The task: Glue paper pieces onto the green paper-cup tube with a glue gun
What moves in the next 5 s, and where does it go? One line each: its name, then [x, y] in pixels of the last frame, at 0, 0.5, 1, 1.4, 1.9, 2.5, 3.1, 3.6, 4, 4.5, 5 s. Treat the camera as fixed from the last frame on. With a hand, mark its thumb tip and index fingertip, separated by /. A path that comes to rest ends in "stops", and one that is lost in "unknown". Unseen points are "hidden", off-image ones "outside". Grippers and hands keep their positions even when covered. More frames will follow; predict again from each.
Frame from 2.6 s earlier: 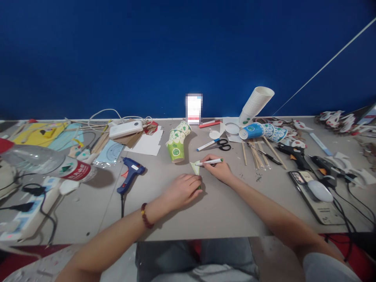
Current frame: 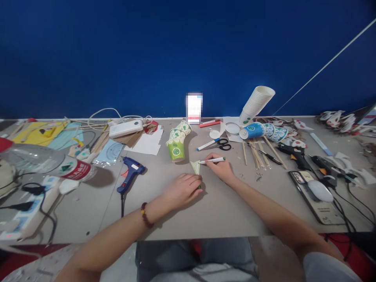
white marker with green ends: [213, 161] [212, 164] [213, 162] [213, 164] [214, 160] [213, 167] [209, 176] [217, 150] [207, 138] [199, 141] [201, 141]
green marker cap: hidden hidden hidden hidden [199, 189] [190, 174] [191, 179] [195, 153] [197, 138] [190, 142] [190, 142]
left hand: [200, 190]/[202, 186] [200, 190]/[202, 185] [200, 190]/[202, 186] [200, 190]/[202, 186] [200, 191]/[204, 186] [194, 176]/[192, 176] [194, 180]/[189, 185] [200, 188]/[203, 178] [198, 187]/[200, 178] [198, 187]/[202, 179] [196, 183]/[201, 177]
right hand: [207, 162]/[206, 164] [205, 167]/[204, 169] [207, 165]/[205, 167] [205, 167]/[204, 169] [205, 160]/[206, 160] [206, 168]/[210, 168] [198, 180]/[202, 177] [212, 153]/[211, 157] [210, 141]/[203, 140] [205, 142]/[200, 143] [209, 145]/[206, 146]

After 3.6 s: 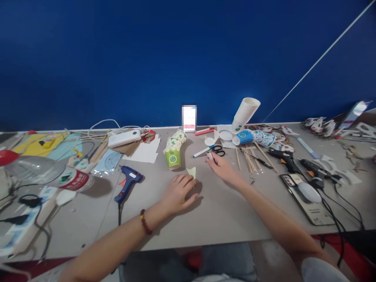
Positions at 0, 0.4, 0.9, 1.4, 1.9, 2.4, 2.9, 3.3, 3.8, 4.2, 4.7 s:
white marker with green ends: [210, 157] [201, 145] [194, 148] stops
white marker with blue ends: [204, 151] [204, 151] [204, 151] [200, 155] [212, 196] [241, 246] [273, 222] [213, 168] [206, 164] stops
green marker cap: [190, 160] [192, 146] [186, 150] stops
blue marker cap: [195, 155] [195, 155] [195, 155] [196, 156] [195, 198] [210, 238] [164, 208] [192, 194] [190, 187] stops
left hand: [196, 194]/[199, 184] [194, 193]/[196, 185] [194, 193]/[198, 185] [192, 190]/[197, 184] [200, 200]/[193, 198] [215, 243]/[197, 234] [172, 211]/[163, 215] [194, 196]/[192, 193] [192, 189]/[189, 187] stops
right hand: [206, 160]/[206, 163] [205, 148]/[199, 147] [200, 149]/[196, 150] [204, 152]/[201, 153] [205, 195]/[211, 193] [232, 248]/[223, 257] [253, 223]/[243, 220] [200, 169]/[201, 166] [197, 167]/[197, 167] stops

